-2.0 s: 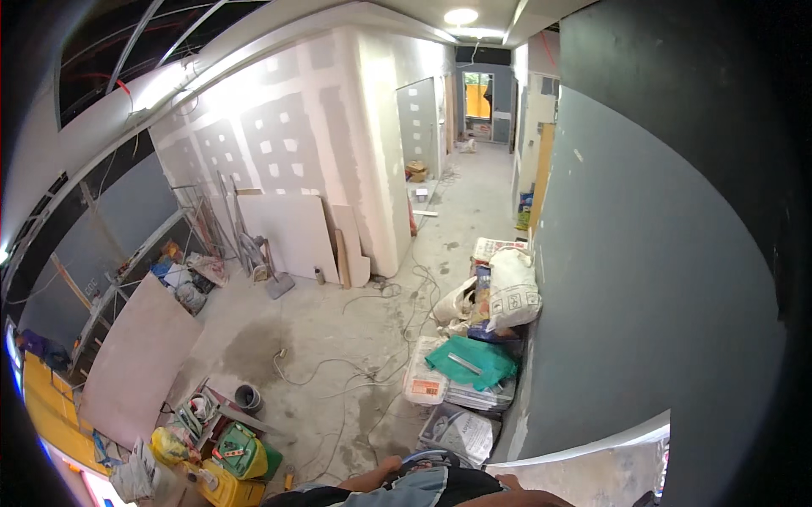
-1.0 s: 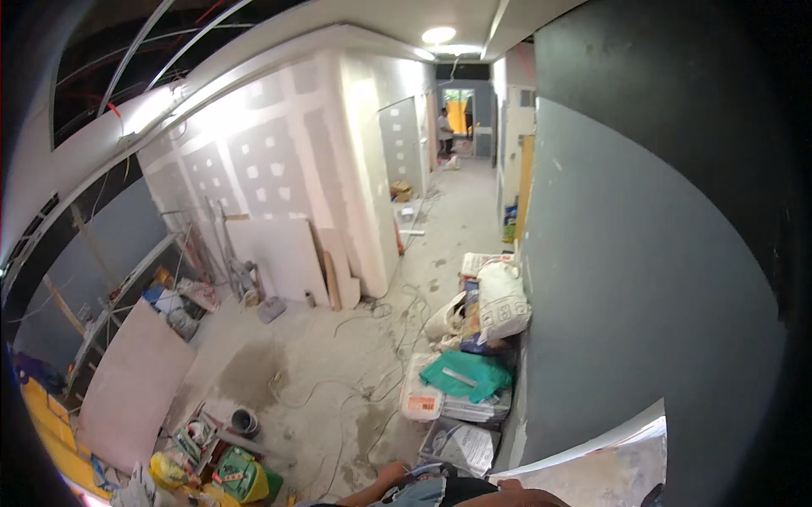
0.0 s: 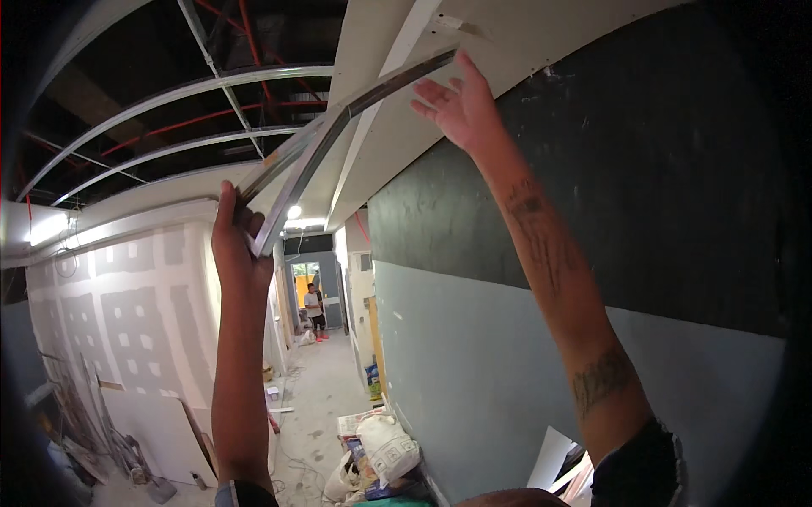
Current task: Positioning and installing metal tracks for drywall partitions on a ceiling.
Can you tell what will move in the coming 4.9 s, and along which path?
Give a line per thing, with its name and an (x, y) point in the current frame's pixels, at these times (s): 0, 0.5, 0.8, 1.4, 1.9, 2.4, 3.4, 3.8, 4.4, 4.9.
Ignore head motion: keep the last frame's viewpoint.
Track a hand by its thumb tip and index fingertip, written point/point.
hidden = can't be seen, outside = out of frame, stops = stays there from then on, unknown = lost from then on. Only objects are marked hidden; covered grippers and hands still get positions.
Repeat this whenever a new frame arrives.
triangular braced metal track piece: (324, 131) (338, 91) (327, 76) (316, 53) (404, 38) (322, 53) (329, 42) (325, 42) (329, 55) (323, 51)
left hand: (227, 188)/(248, 191) (249, 142)/(269, 144) (233, 123)/(252, 122) (209, 81)/(227, 88) (319, 7)/(326, 16) (215, 80)/(230, 89) (224, 62)/(234, 72) (216, 62)/(233, 73) (224, 77)/(238, 88) (218, 78)/(231, 87)
right hand: (466, 52)/(447, 76) (424, 31)/(406, 38) (417, 23)/(404, 30) (420, 15)/(407, 23) (492, 44)/(472, 40) (425, 25)/(413, 30) (428, 20)/(418, 25) (422, 17)/(412, 21) (424, 28)/(413, 34) (421, 20)/(408, 28)

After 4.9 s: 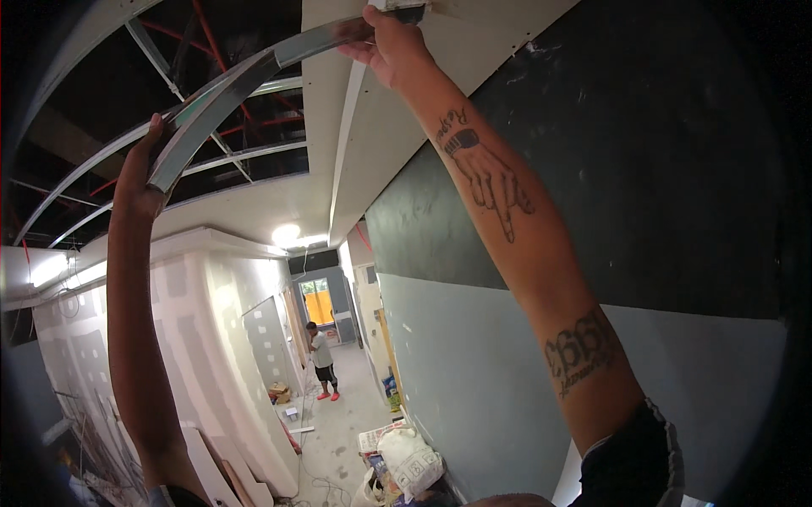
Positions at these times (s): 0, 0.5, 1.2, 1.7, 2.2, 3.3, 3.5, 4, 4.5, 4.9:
triangular braced metal track piece: (263, 62) (264, 49) (296, 64) (276, 58) (392, 37) (273, 58) (263, 48) (319, 68) (279, 57) (273, 46)
left hand: (157, 113)/(174, 119) (153, 99)/(171, 103) (187, 93)/(209, 101) (169, 105)/(194, 113) (290, 18)/(299, 38) (163, 106)/(185, 111) (151, 92)/(171, 99) (207, 96)/(226, 106) (167, 103)/(190, 111) (154, 91)/(176, 98)
right hand: (368, 9)/(355, 20) (371, 5)/(359, 16) (411, 28)/(397, 35) (380, 4)/(372, 12) (485, 29)/(469, 31) (378, 11)/(371, 15) (374, 6)/(362, 14) (428, 30)/(417, 37) (384, 5)/(374, 14) (381, 5)/(371, 14)

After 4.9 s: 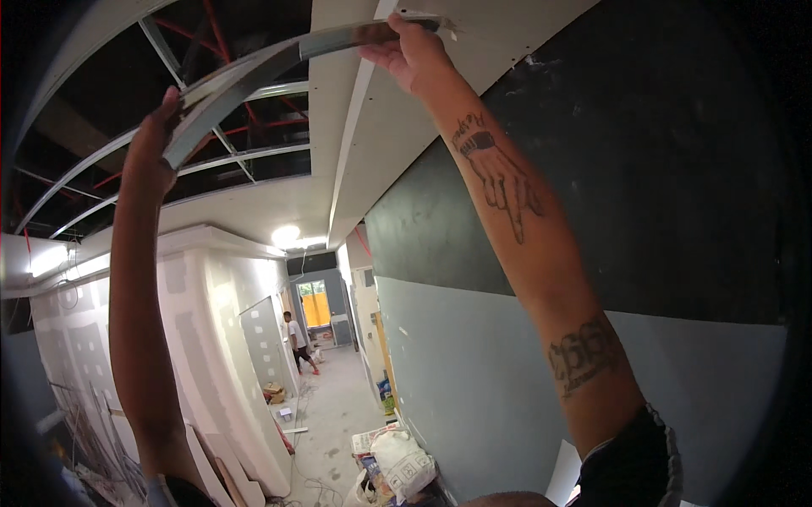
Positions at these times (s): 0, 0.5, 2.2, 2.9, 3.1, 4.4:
triangular braced metal track piece: (287, 52) (288, 32) (180, 206) hidden hidden hidden
left hand: (171, 88)/(191, 97) (173, 82)/(179, 65) (88, 268)/(90, 257) outside outside unknown
right hand: (391, 16)/(380, 25) (390, 14)/(380, 19) (456, 27)/(472, 30) (480, 36)/(491, 41) (487, 47)/(501, 53) outside

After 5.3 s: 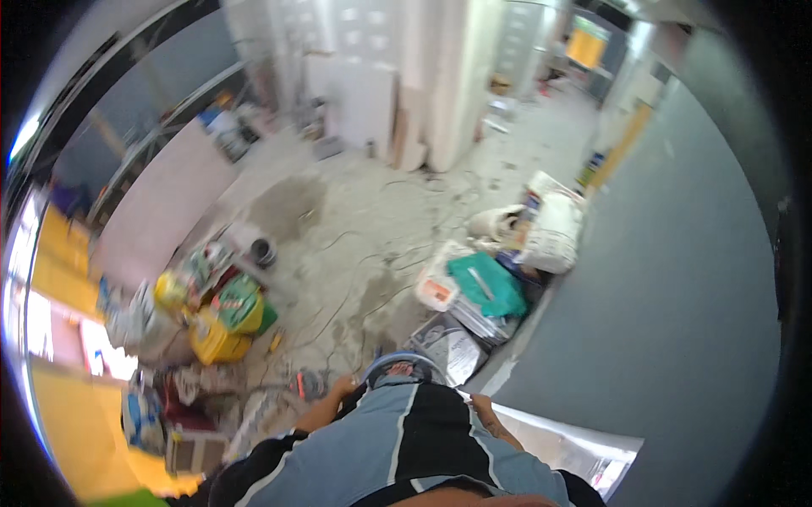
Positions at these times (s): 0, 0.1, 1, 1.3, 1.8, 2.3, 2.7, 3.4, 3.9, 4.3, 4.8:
left hand: (363, 382)/(352, 380) (364, 382)/(351, 382) (391, 361)/(383, 352) (378, 353)/(369, 339) (511, 216)/(504, 204) unknown
right hand: (468, 391)/(467, 393) (480, 392)/(477, 395) (479, 419)/(472, 421) (466, 414)/(464, 423) (612, 297)/(611, 300) unknown

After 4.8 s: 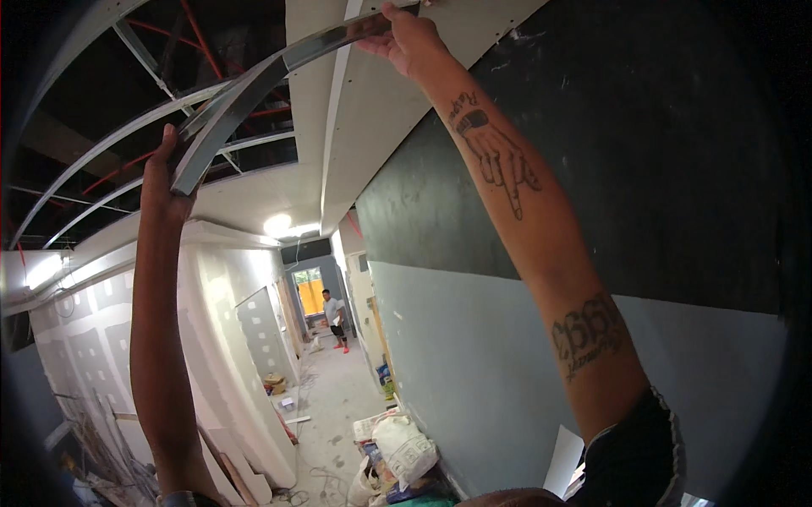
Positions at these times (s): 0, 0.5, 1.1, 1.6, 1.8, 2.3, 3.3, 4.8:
triangular braced metal track piece: (273, 66) (272, 49) (265, 49) (271, 35) (261, 40) (268, 25) (229, 192) (267, 61)
left hand: (168, 119)/(187, 122) (161, 95)/(178, 99) (156, 98)/(176, 103) (158, 76)/(173, 81) (154, 82)/(171, 86) (152, 58)/(170, 63) (167, 185)/(169, 193) (159, 109)/(181, 111)
right hand: (385, 3)/(372, 15) (394, 5)/(383, 13) outside/(379, 7) outside/(380, 3) outside/(377, 1) outside outside (398, 5)/(386, 23)

